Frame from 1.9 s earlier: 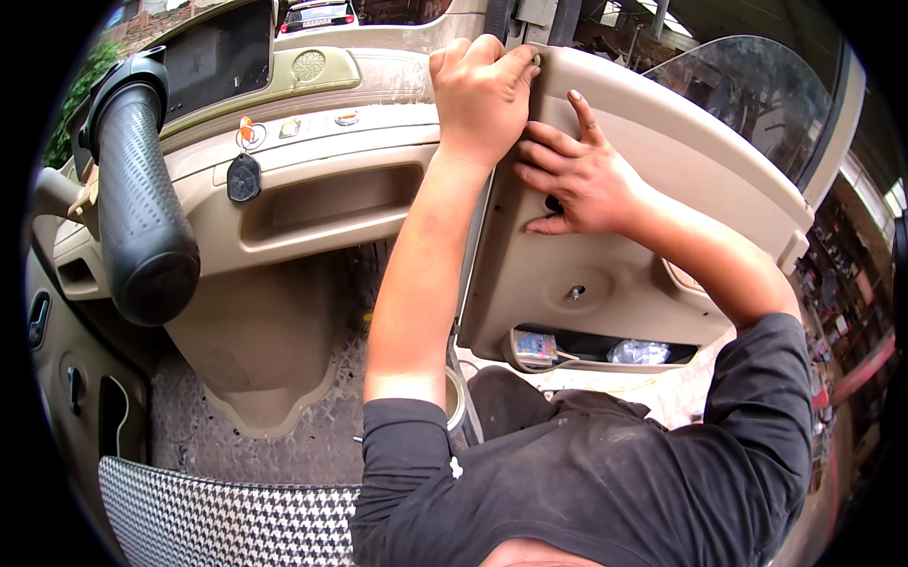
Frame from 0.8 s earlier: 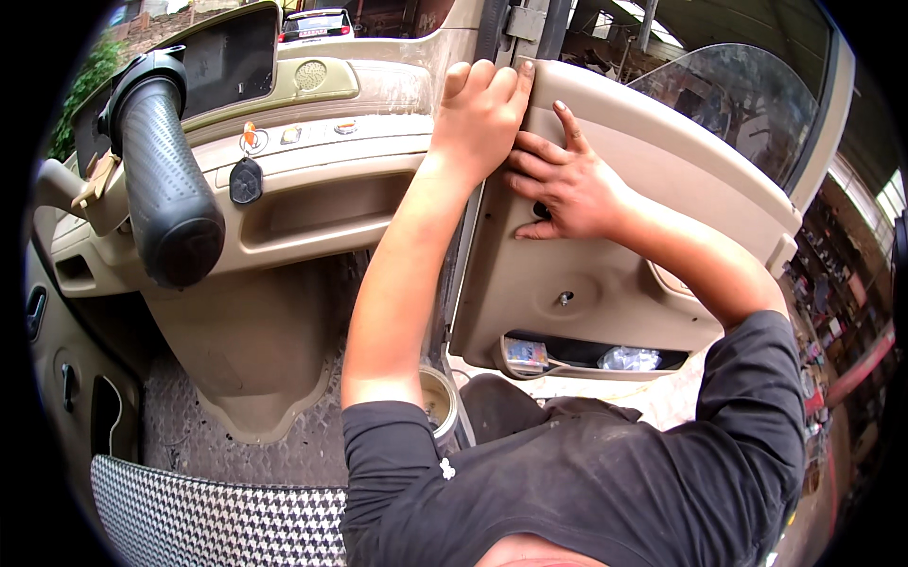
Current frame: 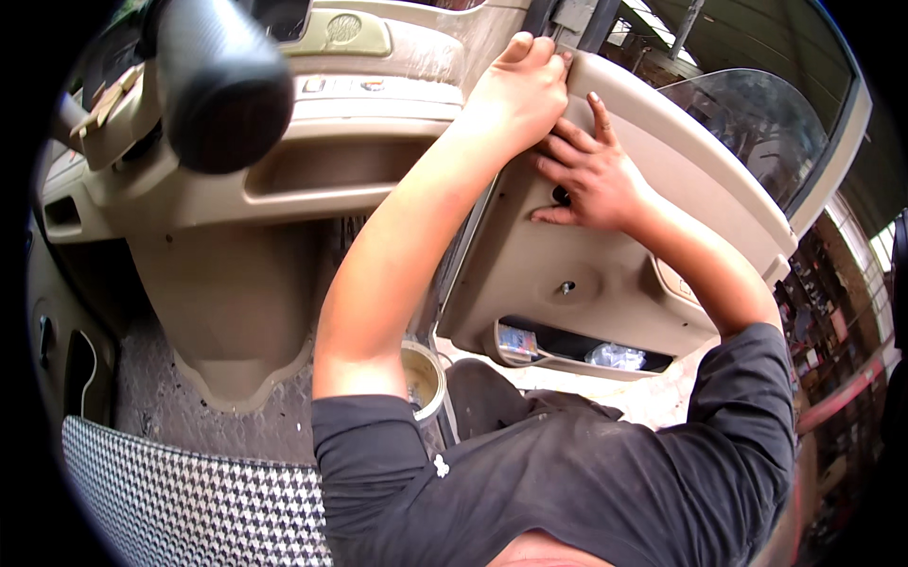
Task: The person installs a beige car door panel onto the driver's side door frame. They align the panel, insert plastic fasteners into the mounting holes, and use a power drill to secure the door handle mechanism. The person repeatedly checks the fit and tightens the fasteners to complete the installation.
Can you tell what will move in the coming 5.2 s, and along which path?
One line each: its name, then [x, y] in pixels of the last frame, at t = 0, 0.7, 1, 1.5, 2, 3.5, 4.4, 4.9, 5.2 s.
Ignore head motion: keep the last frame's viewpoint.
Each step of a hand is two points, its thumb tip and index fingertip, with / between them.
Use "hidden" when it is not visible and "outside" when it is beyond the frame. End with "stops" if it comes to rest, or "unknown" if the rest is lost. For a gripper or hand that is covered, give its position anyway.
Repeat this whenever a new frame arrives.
left hand: [545, 87]/[562, 52] [496, 56]/[506, 52] [558, 47]/[565, 36] [558, 61]/[558, 55] [559, 65]/[561, 61] [552, 60]/[481, 25] [404, 347]/[398, 344] [395, 376]/[385, 369] [409, 388]/[405, 378]

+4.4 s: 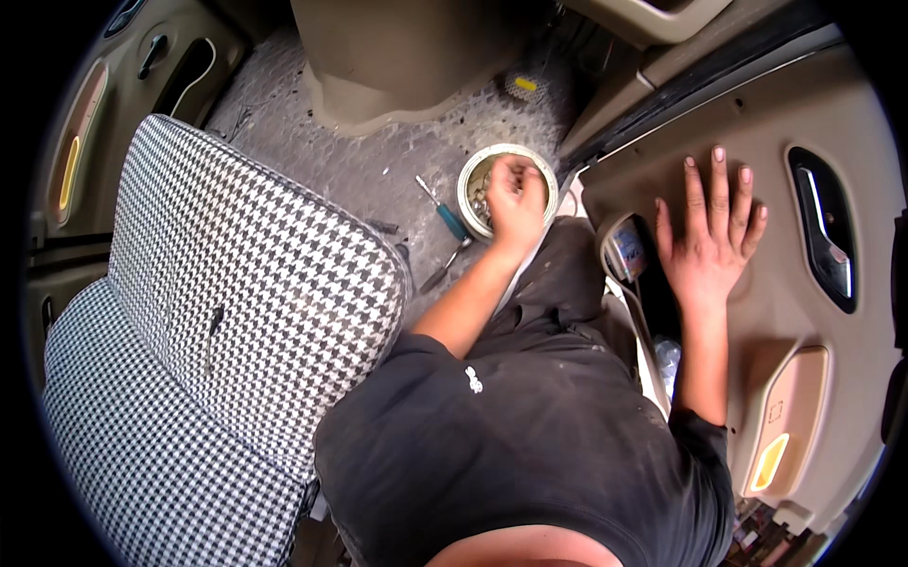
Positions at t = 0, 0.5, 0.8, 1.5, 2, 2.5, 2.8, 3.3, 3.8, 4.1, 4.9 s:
small metal screw: hidden hidden hidden [563, 167] [740, 95] [734, 107] stops
left hand: [527, 167]/[522, 160] [502, 185]/[501, 171] [511, 204]/[517, 191] [567, 175]/[557, 167] [739, 106]/[732, 99] [724, 117]/[731, 105] [727, 115]/[735, 106] [724, 115]/[728, 105] [731, 114]/[735, 107] [727, 113]/[733, 108] [719, 114]/[720, 107]
right hand: [666, 201]/[691, 161] [667, 219]/[677, 194] [664, 233]/[672, 214] [668, 234]/[676, 212] [674, 228]/[679, 212] [672, 227]/[678, 212] stops

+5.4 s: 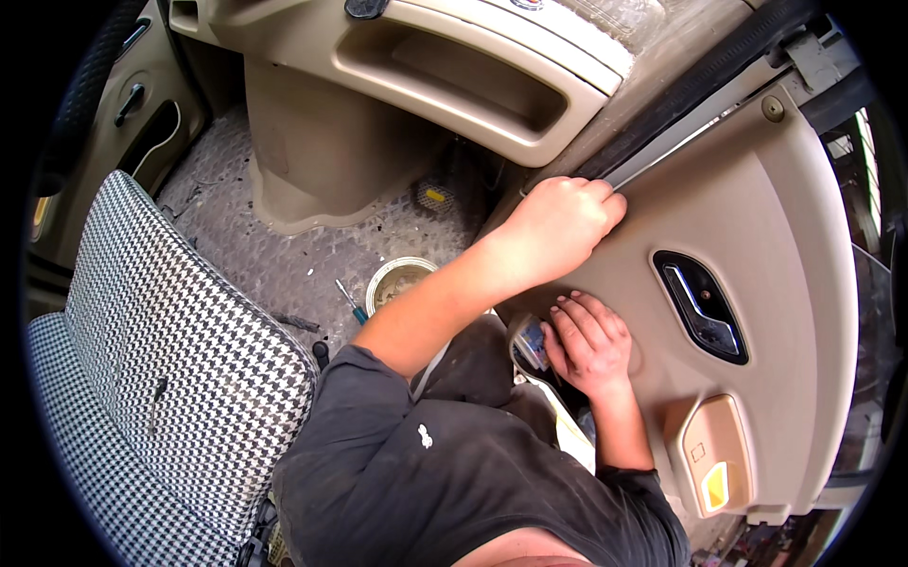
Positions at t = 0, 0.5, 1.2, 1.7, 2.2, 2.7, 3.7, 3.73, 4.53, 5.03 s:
left hand: [595, 217]/[605, 211] [607, 203]/[588, 196] [505, 308]/[503, 304] [411, 295]/[409, 288] [410, 287]/[408, 282] [401, 293]/[400, 287] [403, 294]/[401, 286] [406, 292]/[403, 284] [473, 270]/[473, 253] [393, 269]/[391, 262]

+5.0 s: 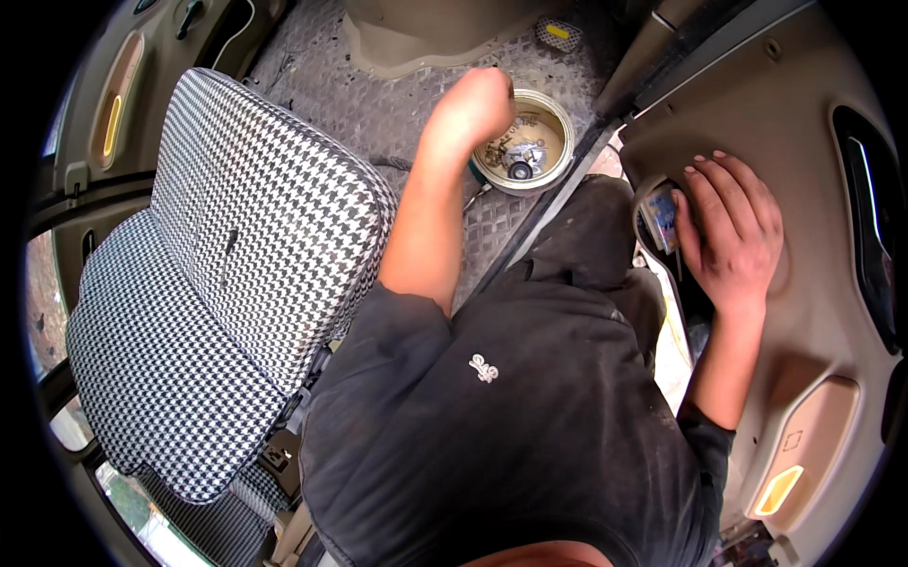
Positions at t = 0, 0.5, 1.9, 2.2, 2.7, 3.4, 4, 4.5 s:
small metal screw: hidden hidden [691, 181] [688, 183] [730, 49] [774, 59] [770, 51] [770, 47]
left hand: [506, 105]/[505, 98] [525, 138]/[522, 128] [685, 208]/[663, 205] [687, 196]/[685, 198] [725, 58]/[727, 48] [768, 66]/[756, 55] [765, 59]/[741, 29] [504, 96]/[498, 98]
right hand: [689, 194]/[697, 173] [686, 194]/[692, 171] [688, 211]/[695, 183] [686, 213]/[694, 183] [694, 198]/[698, 175] [693, 201]/[699, 177] [699, 200]/[704, 181] [683, 205]/[687, 188]

